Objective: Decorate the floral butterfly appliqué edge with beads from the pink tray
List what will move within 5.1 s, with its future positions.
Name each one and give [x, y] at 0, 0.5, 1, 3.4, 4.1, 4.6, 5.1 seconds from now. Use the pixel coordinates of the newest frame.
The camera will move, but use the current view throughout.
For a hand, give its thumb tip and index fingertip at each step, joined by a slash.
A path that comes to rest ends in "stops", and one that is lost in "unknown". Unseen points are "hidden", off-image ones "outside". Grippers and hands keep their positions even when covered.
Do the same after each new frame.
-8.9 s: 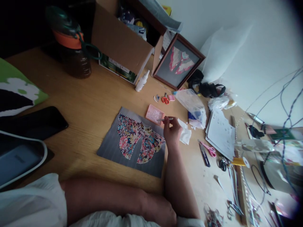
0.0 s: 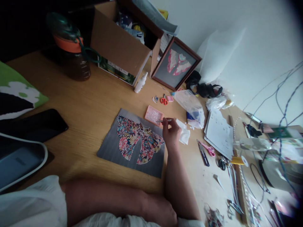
white bead picker pencil: [165, 120] [164, 121] [164, 121] [153, 157] stops
right hand: [165, 118]/[163, 122] [164, 118]/[162, 122] [164, 118]/[162, 122] [154, 153]/[151, 158] stops

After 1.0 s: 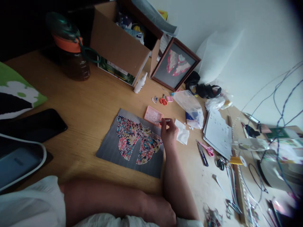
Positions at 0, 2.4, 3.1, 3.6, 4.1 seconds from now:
white bead picker pencil: [163, 121] [153, 157] stops
right hand: [164, 119]/[161, 123] [153, 153]/[151, 158] stops

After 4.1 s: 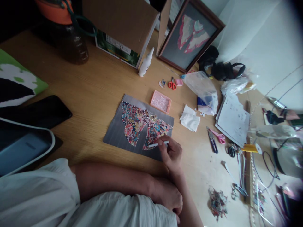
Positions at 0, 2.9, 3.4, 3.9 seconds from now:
white bead picker pencil: [159, 144] [176, 103] [176, 104] [182, 105]
right hand: [159, 140]/[156, 145] [175, 100]/[172, 105] [176, 100]/[173, 105] [185, 102]/[181, 106]

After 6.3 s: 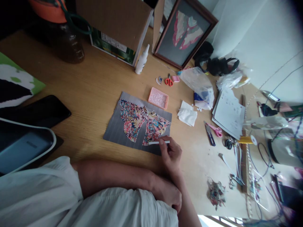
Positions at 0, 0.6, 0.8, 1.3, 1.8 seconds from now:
white bead picker pencil: [160, 143] [159, 142] [160, 142] [160, 141] [173, 141]
right hand: [160, 140]/[157, 142] [160, 139]/[157, 142] [160, 140]/[156, 142] [161, 138]/[157, 141] [177, 138]/[172, 140]

